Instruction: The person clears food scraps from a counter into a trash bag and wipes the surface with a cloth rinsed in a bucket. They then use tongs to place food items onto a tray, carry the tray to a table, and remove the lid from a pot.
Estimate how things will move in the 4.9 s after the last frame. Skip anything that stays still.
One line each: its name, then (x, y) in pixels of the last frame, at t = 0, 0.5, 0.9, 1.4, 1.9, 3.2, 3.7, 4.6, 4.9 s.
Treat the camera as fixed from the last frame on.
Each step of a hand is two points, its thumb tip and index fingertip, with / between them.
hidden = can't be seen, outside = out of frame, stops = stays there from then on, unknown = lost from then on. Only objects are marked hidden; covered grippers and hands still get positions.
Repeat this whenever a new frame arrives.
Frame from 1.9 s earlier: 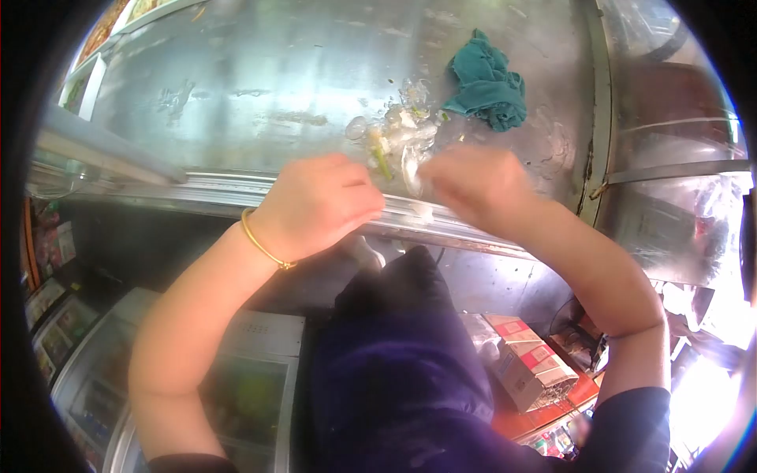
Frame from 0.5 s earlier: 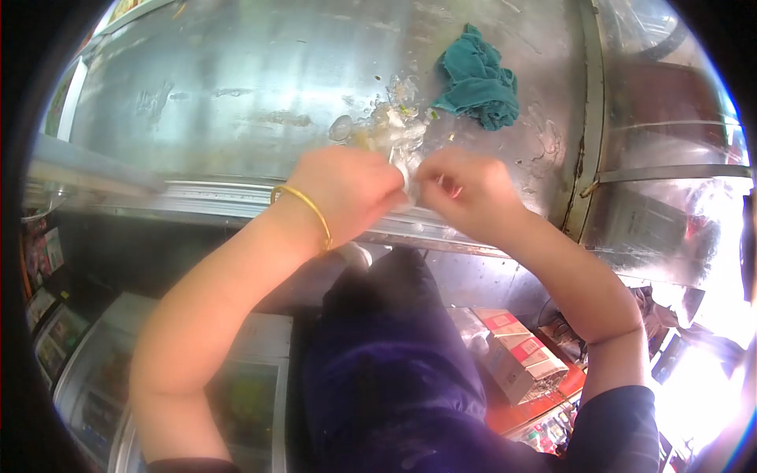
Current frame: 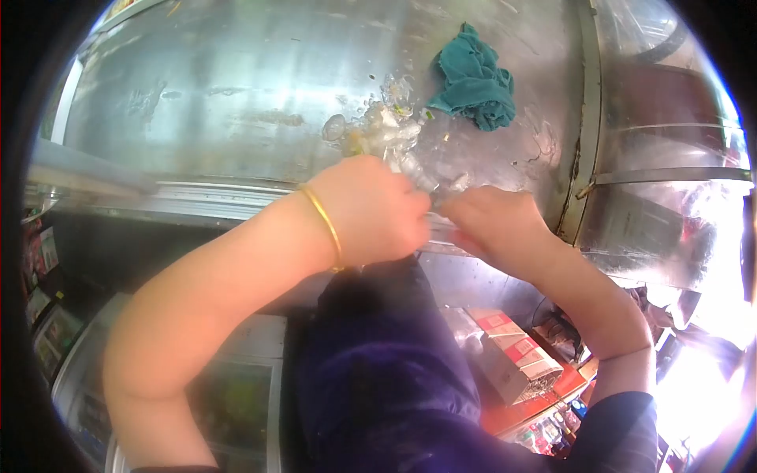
teal cloth: (473, 80) (473, 80) (474, 75) (499, 51) outside (440, 158) (467, 130) (224, 242) (224, 247)
left hand: (394, 230)/(392, 226) (402, 225)/(392, 219) (407, 115)/(411, 108) outside outside (422, 139)/(399, 121) (437, 115)/(449, 118) (222, 248)/(225, 244) (223, 250)/(228, 246)
right hand: (456, 234)/(456, 218) (443, 233)/(455, 225) (484, 114)/(495, 99) (534, 56)/(544, 48) (515, 78)/(520, 65) (437, 155)/(435, 126) (494, 138)/(465, 114) (227, 242)/(227, 231) (236, 257)/(231, 248)

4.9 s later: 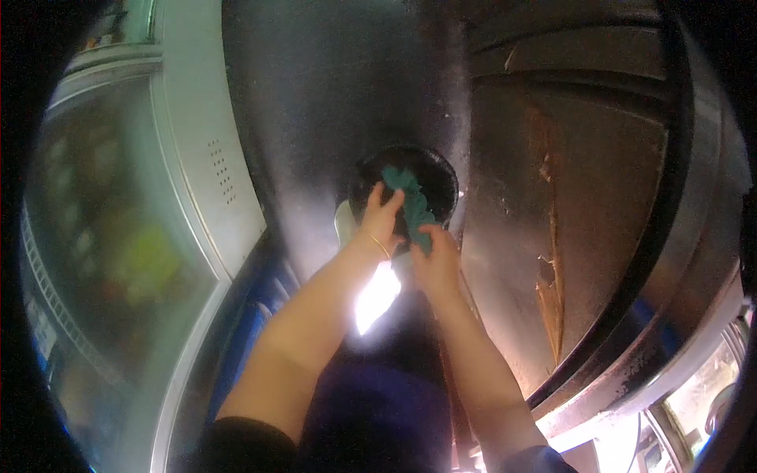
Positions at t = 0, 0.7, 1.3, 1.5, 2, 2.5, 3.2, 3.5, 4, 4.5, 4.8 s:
teal cloth: (413, 206) (421, 222) (434, 203) (435, 200) (424, 199) (436, 260) hidden hidden hidden (388, 313) (404, 382)
left hand: (396, 192)/(395, 187) (393, 196)/(420, 208) (425, 185)/(431, 188) (423, 188)/(428, 189) (424, 195)/(423, 195) (454, 312)/(454, 304) (428, 290)/(428, 284) (420, 270)/(423, 267) (468, 207)/(460, 192) (371, 335)/(377, 293) (379, 395)/(381, 361)
right hand: (413, 246)/(423, 232) (417, 213)/(425, 206) (417, 194)/(426, 199) (425, 187)/(428, 197) (437, 187)/(427, 189) (444, 254)/(416, 249) (385, 224)/(375, 221) (378, 211)/(372, 214) (392, 201)/(394, 200) (411, 314)/(392, 303) (422, 418)/(434, 391)

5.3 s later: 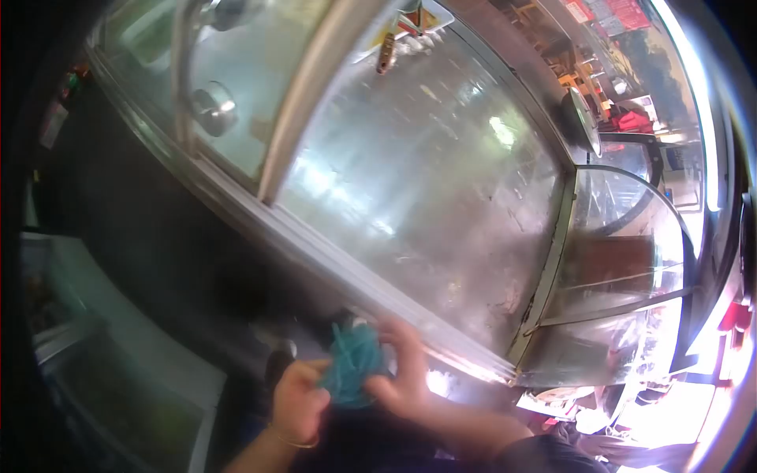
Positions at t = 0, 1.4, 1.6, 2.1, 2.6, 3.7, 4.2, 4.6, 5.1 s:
teal cloth: (352, 364) (421, 180) (537, 194) (350, 182) (460, 291) (404, 247) (510, 321) (506, 317) (374, 225)
left hand: (329, 397)/(317, 383) (350, 245)/(328, 243) (349, 243)/(324, 243) (343, 246)/(332, 240) (350, 245)/(334, 246) (340, 248)/(330, 250) (330, 237)/(318, 241) (336, 246)/(326, 249) (340, 248)/(330, 251)
right hand: (364, 382)/(393, 323) (446, 207)/(433, 181) (526, 198)/(536, 184) (353, 219)/(332, 198) (474, 338)/(456, 326) (407, 293)/(396, 287) (495, 336)/(508, 331) (487, 343)/(499, 330) (361, 259)/(368, 233)

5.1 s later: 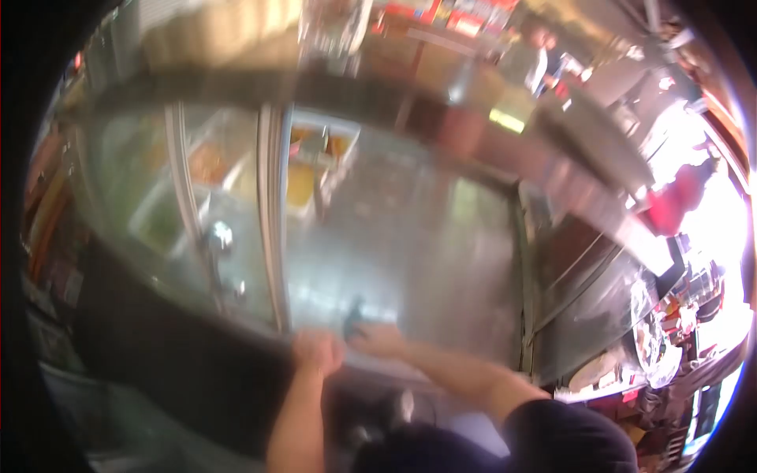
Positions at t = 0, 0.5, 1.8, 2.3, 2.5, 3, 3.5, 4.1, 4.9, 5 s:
teal cloth: (354, 319) (501, 352) (296, 407) (284, 404) (276, 394) (266, 405) (267, 394) (274, 395) (260, 409) hidden
left hand: (335, 340)/(329, 344) (336, 336)/(330, 339) (305, 437)/(316, 416) (281, 402)/(287, 396) (276, 400)/(280, 396) (254, 401)/(273, 398) (261, 386)/(269, 389) (264, 385)/(269, 390) (283, 420)/(281, 419) (291, 424)/(288, 424)
right hand: (352, 342)/(354, 326) (488, 366)/(488, 363) (292, 393)/(286, 389) (275, 410)/(284, 403) (265, 394)/(272, 384) (265, 414)/(258, 402) (258, 390)/(263, 390) (270, 379)/(272, 387) (252, 403)/(255, 412) (257, 413)/(257, 420)

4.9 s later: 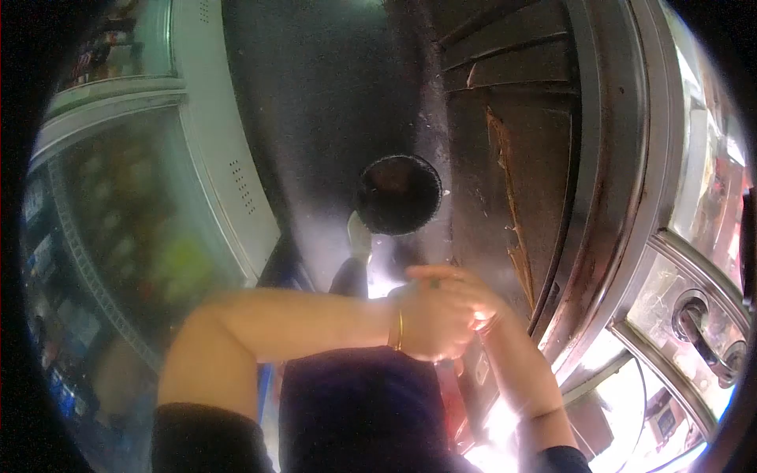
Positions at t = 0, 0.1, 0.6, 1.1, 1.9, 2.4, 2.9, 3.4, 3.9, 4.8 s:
teal cloth: (434, 284) hidden hidden hidden (435, 334) (560, 443) (617, 341) (599, 336) (541, 392) (603, 366)
left hand: (457, 353)/(452, 344) (453, 361)/(446, 351) (438, 313)/(435, 303) (442, 273)/(443, 267) (415, 373)/(421, 342) (542, 456)/(551, 444) (589, 381)/(584, 382) (593, 387)/(581, 379) (595, 389)/(583, 382) (586, 377)/(581, 369)
right hand: (443, 273)/(414, 265) (427, 288)/(403, 278) (403, 260)/(392, 264) (400, 229)/(402, 231) (432, 371)/(446, 338) (558, 445)/(573, 434) (609, 341)/(623, 336) (567, 357)/(569, 351) (526, 401)/(537, 392) (601, 363)/(602, 362)

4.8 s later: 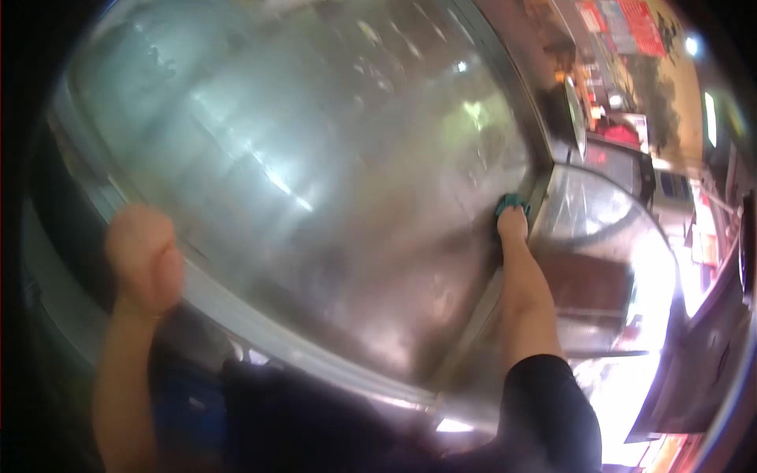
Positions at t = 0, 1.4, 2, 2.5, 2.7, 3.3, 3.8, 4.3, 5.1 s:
teal cloth: (511, 207) (206, 314) (262, 325) (386, 383) (405, 388) (375, 384) (145, 263) (406, 397) (452, 311)
left hand: (173, 246)/(162, 244) (179, 265)/(164, 251) (184, 258)/(175, 245) (181, 253)/(176, 234) (181, 245)/(175, 237) (162, 305)/(145, 275) (164, 405)/(176, 407) (145, 382)/(153, 384) (165, 384)/(164, 380)
right hand: (501, 207)/(508, 204) (242, 354)/(212, 321) (243, 359)/(233, 311) (392, 411)/(396, 388) (418, 418)/(420, 401) (358, 406)/(388, 381) (156, 300)/(151, 248) (404, 419)/(406, 404) (413, 324)/(428, 306)

